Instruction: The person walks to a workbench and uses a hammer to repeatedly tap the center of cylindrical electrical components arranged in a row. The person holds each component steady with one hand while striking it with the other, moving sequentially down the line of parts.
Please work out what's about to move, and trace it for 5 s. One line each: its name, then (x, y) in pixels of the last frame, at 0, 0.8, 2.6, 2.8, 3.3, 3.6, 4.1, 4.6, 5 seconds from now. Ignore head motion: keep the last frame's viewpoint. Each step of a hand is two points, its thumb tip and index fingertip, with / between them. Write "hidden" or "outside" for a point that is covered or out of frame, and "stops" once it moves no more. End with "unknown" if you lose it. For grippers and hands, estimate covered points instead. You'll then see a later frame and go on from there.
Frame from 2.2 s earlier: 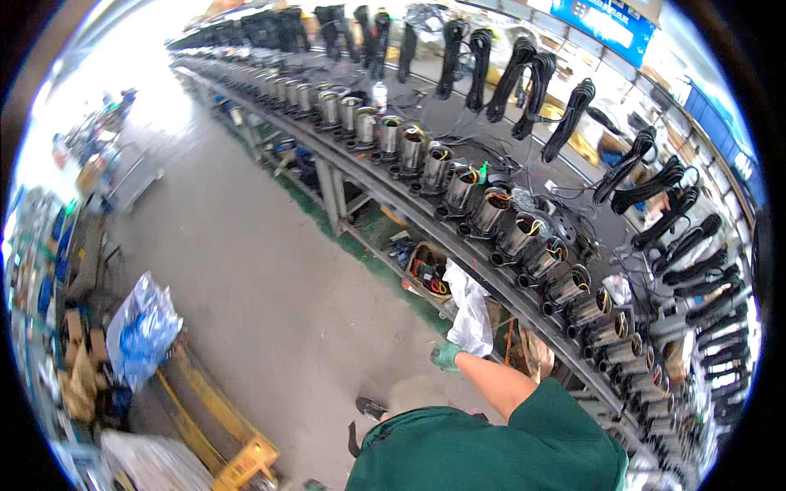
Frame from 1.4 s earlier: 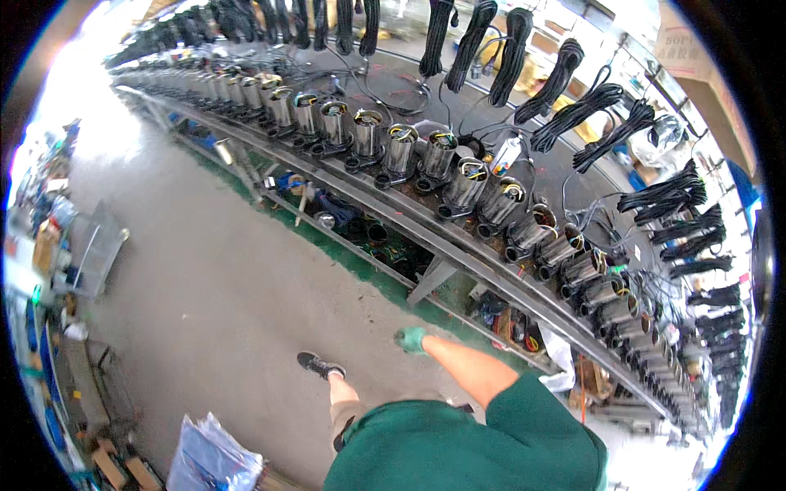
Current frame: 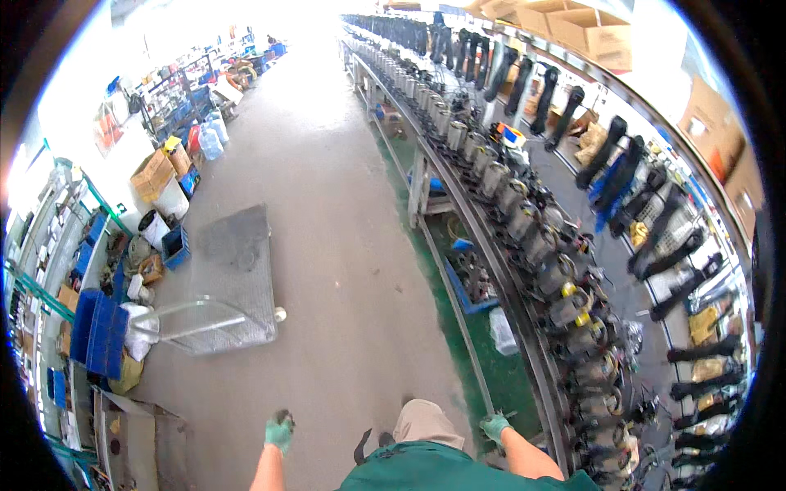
left hand: (290, 416)/(289, 411) (280, 281)/(282, 285) (292, 118)/(292, 119) (292, 108)/(293, 109) (290, 82)/(291, 83) (295, 89)/(295, 90) (300, 67)/(300, 68) (307, 69)/(307, 70) (315, 63)/(316, 64)
right hand: (480, 422)/(479, 422) (390, 216)/(390, 220) (345, 93)/(345, 95) (346, 89)/(347, 92) (342, 88)/(342, 91) (337, 76)/(338, 78) (338, 60)/(338, 62) (344, 47)/(343, 48) (349, 44)/(349, 45)

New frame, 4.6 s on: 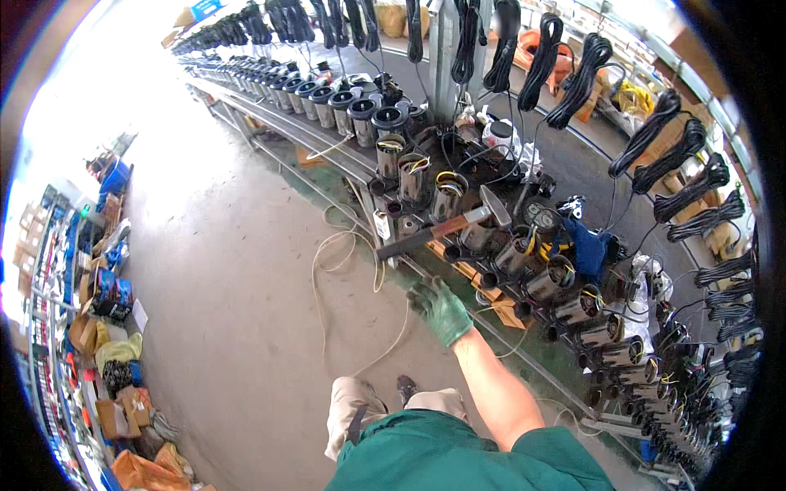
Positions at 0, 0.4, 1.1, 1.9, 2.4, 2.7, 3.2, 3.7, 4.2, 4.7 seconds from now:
hammer: (452, 226) (460, 219) (541, 286) (570, 363) (582, 425) (591, 455) outside outside outside outside
left hand: (326, 468)/(328, 464) (267, 359)/(269, 359) (338, 238)/(344, 234) (409, 234)/(421, 228) (472, 264)/(487, 259) (525, 320)/(540, 310) (600, 374)/(615, 369) (634, 410)/(646, 408) (646, 444)/(654, 438) (663, 458)/(671, 451)
right hand: (438, 280)/(423, 279) (446, 227)/(447, 235) (499, 291)/(511, 291) (527, 350)/(534, 348) (558, 398)/(563, 395) (571, 443)/(578, 440) (593, 489)/(597, 485) outside outside outside

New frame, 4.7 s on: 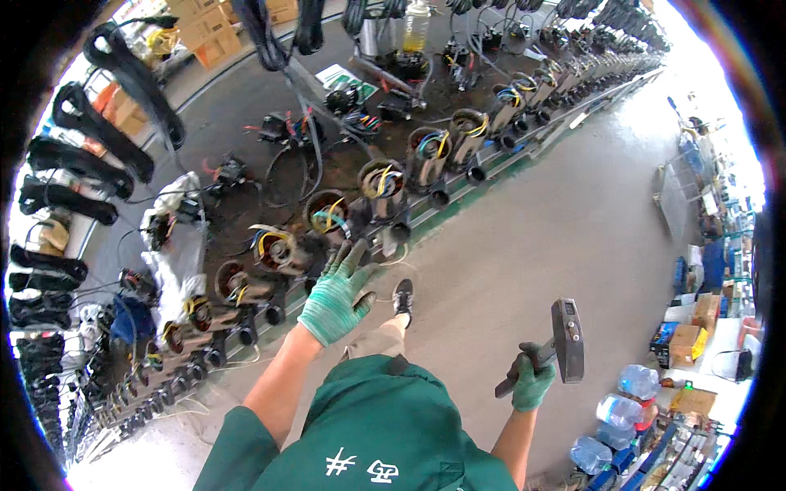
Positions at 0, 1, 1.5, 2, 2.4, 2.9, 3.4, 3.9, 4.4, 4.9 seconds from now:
hammer: (556, 346) (577, 202) (564, 199) (568, 204) (586, 183) (570, 144) (538, 148) (504, 127) (488, 134) (519, 117)
left hand: (368, 296)/(375, 266) (435, 216)/(430, 189) (435, 213)/(430, 187) (428, 209)/(420, 185) (436, 204)/(429, 187) (440, 197)/(431, 191) (439, 195)/(431, 197) (468, 166)/(457, 140) (466, 163)/(468, 153) (471, 160)/(473, 145)
right hand: (520, 357)/(522, 345) (569, 219)/(566, 208) (558, 219)/(555, 212) (565, 223)/(563, 219) (577, 204)/(573, 198) (565, 166)/(558, 162) (547, 166)/(541, 158) (525, 141)/(519, 133) (513, 145)/(514, 137) (534, 133)/(538, 132)

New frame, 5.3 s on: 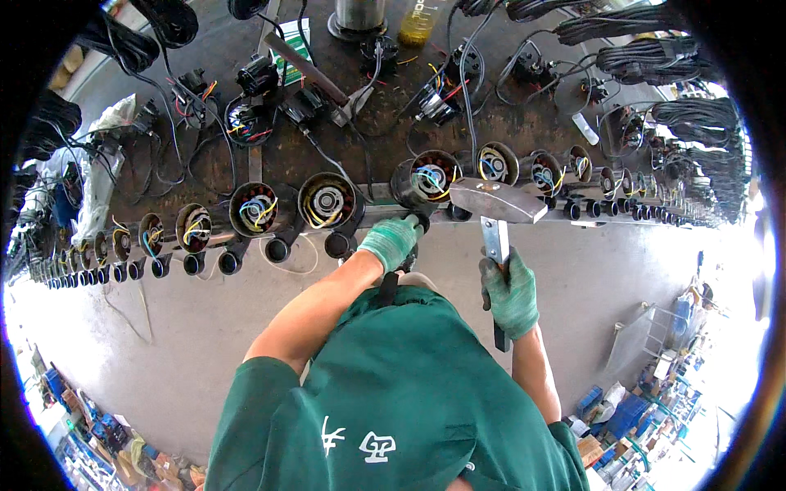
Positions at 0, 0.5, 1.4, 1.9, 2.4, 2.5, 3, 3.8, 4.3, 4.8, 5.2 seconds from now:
hammer: (495, 231) (492, 229) (449, 222) (449, 227) (452, 225) (450, 232) (435, 243) (452, 224) (451, 227) (450, 214) (458, 214)
cylindrical pump motor housing: (429, 179) (410, 205) stops
left hand: (410, 241)/(415, 233) (405, 256)/(404, 241) (383, 205)/(390, 194) stops
right hand: (483, 262)/(487, 263) (483, 265)/(489, 258) (452, 262)/(469, 260) (457, 262)/(472, 257) (460, 265)/(473, 258) (463, 270)/(472, 259) (457, 276)/(464, 262) (457, 265)/(472, 261) (459, 263)/(473, 259) (458, 257)/(473, 252) (462, 258)/(476, 253)

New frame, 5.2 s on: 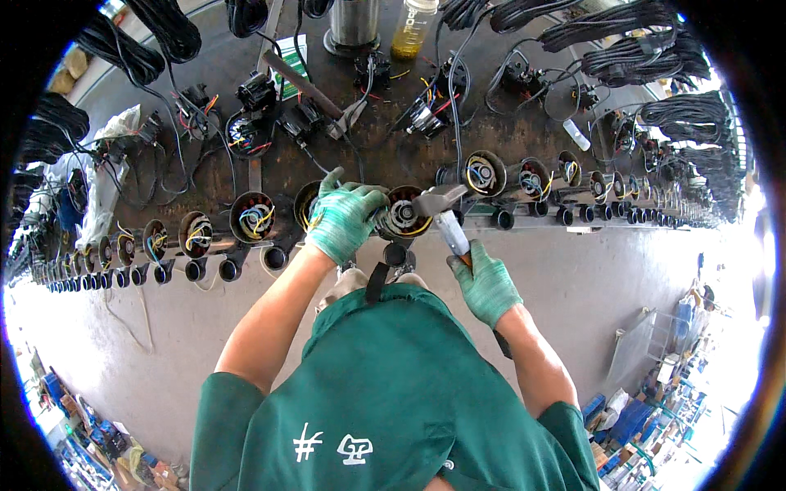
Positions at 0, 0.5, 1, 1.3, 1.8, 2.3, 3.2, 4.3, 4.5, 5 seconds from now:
hammer: (447, 221) (442, 224) (440, 227) (529, 233) (541, 241) (508, 216) (512, 220) (519, 223) (495, 227) (495, 229)
cylindrical pump motor housing: (480, 174) (480, 174) (480, 174) (480, 174) (439, 205) (470, 211) stops
left hand: (377, 213)/(383, 203) (377, 213)/(383, 203) (381, 214)/(385, 201) (444, 257)/(452, 244) (432, 257)/(436, 250) (464, 237)/(461, 207) (451, 234)/(449, 209) stops
right hand: (452, 265)/(467, 259) (446, 262)/(461, 256) (449, 267)/(461, 263) (517, 260)/(521, 259) (537, 268)/(538, 265) (517, 259)/(526, 246) (515, 255)/(523, 246) (517, 255)/(525, 251) (504, 257)/(515, 252) (501, 262)/(512, 258)

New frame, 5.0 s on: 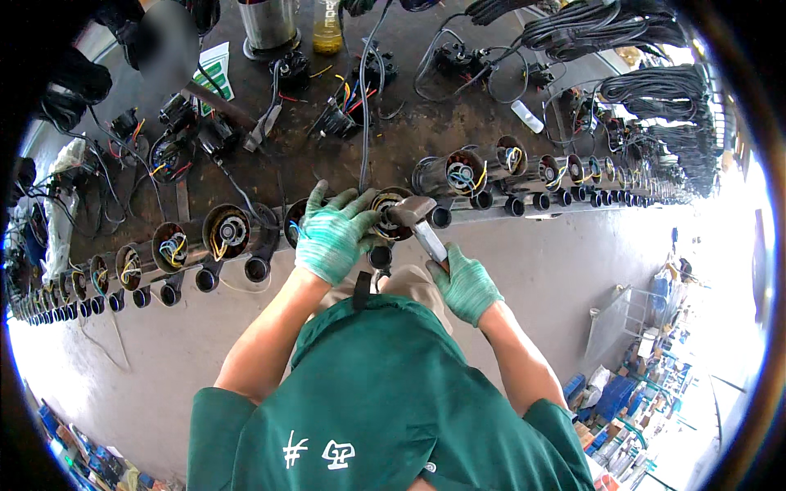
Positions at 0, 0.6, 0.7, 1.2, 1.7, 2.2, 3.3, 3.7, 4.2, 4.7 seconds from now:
hammer: (422, 230) (522, 220) (533, 221) (530, 226) (518, 221) (485, 212) (486, 202) (484, 202) (469, 211) (468, 210)
cylindrical pump motor housing: (457, 174) (457, 174) (440, 173) (436, 200) (465, 202) stops
left hand: (374, 240)/(372, 215) (441, 252)/(442, 236) (429, 242)/(429, 229) (430, 258)/(426, 245) (455, 225)/(458, 205) (440, 237)/(453, 222) stops
right hand: (431, 265)/(446, 259) (517, 249)/(518, 248) (528, 249)/(526, 249) (529, 254)/(526, 253) (518, 251)/(515, 252) (497, 249)/(504, 244) (498, 240)/(506, 232) (496, 238)/(505, 230) (486, 246)/(495, 236) (486, 246)/(492, 240)

